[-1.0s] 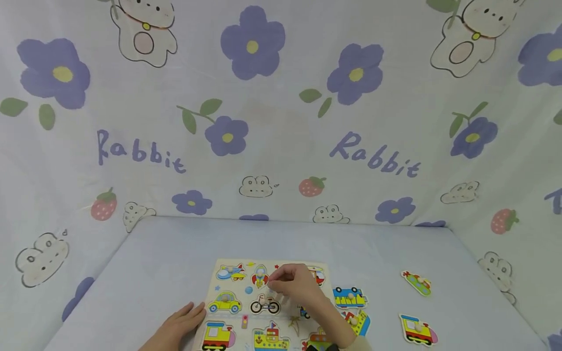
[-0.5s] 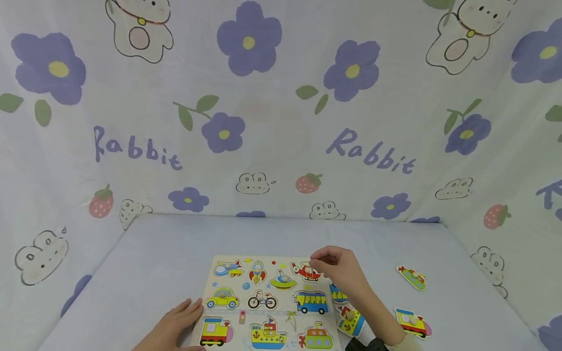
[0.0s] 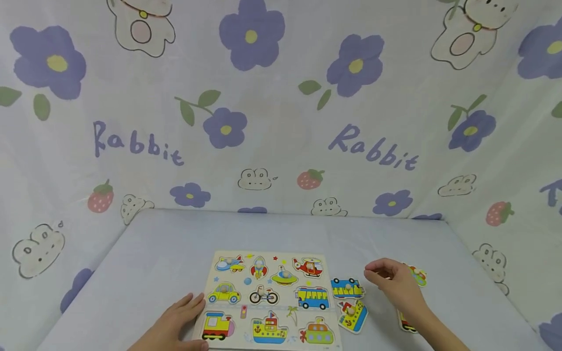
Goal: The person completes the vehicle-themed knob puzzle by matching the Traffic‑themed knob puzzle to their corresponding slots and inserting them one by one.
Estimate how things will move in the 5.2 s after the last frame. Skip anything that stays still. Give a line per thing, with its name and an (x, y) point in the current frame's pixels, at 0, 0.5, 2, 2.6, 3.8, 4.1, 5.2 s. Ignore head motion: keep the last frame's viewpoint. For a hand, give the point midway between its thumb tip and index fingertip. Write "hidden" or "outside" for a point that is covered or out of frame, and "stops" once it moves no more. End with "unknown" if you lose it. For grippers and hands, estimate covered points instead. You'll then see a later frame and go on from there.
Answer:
blue and yellow bus puzzle piece: (348, 289) (348, 289) (350, 285) (353, 283) (354, 279) (354, 278) (336, 284)
right hand: (361, 261) (362, 269) (347, 272) (352, 270) (353, 266) (352, 267) (334, 270)

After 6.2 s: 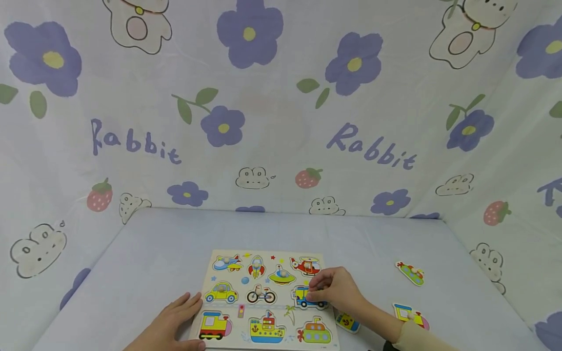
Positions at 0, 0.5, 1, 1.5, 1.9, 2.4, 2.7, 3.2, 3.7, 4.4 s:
right hand: (310, 280) (310, 280) (310, 280) (309, 280) (310, 280) (310, 281) (310, 280) (310, 280) (331, 268) (388, 291)

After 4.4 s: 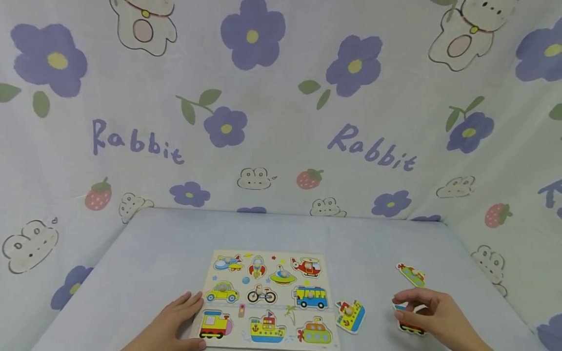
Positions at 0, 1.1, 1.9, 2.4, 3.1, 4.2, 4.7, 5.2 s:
red and yellow train puzzle piece: (411, 320) (411, 320) (412, 320) (412, 320) (404, 318) (381, 302) (354, 295) (329, 294)
right hand: (388, 292) (399, 303) (401, 304) (400, 304) (395, 302) (374, 287) (350, 282) (328, 279)

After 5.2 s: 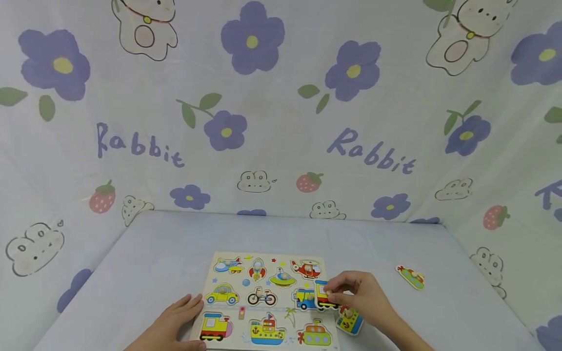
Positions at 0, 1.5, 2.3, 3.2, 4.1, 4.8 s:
red and yellow train puzzle piece: (329, 295) (221, 328) (213, 329) stops
right hand: (327, 281) (232, 309) (225, 313) stops

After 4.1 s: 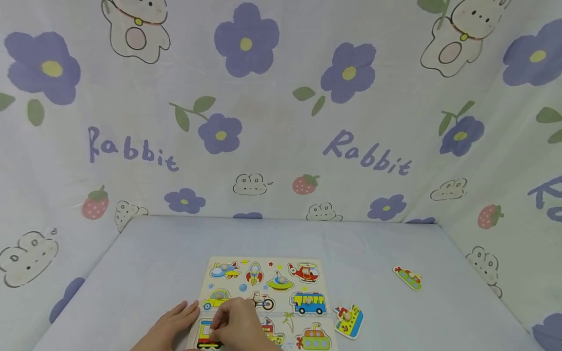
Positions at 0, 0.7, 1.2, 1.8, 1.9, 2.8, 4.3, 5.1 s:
right hand: (222, 318) (222, 318) (222, 317) (222, 316) (223, 317) (223, 316) (318, 292) (346, 300)

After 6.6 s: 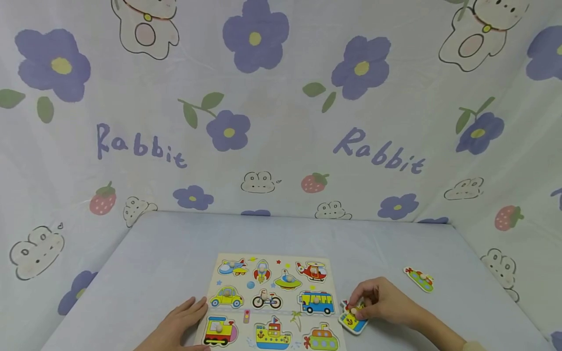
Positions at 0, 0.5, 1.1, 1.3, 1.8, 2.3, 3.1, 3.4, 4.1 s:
yellow and blue ship puzzle piece: (355, 317) (350, 315) (343, 315) (336, 318) (309, 318) (275, 332) (273, 335) stops
right hand: (351, 297) (347, 295) (341, 296) (335, 300) (309, 300) (280, 312) (277, 317) stops

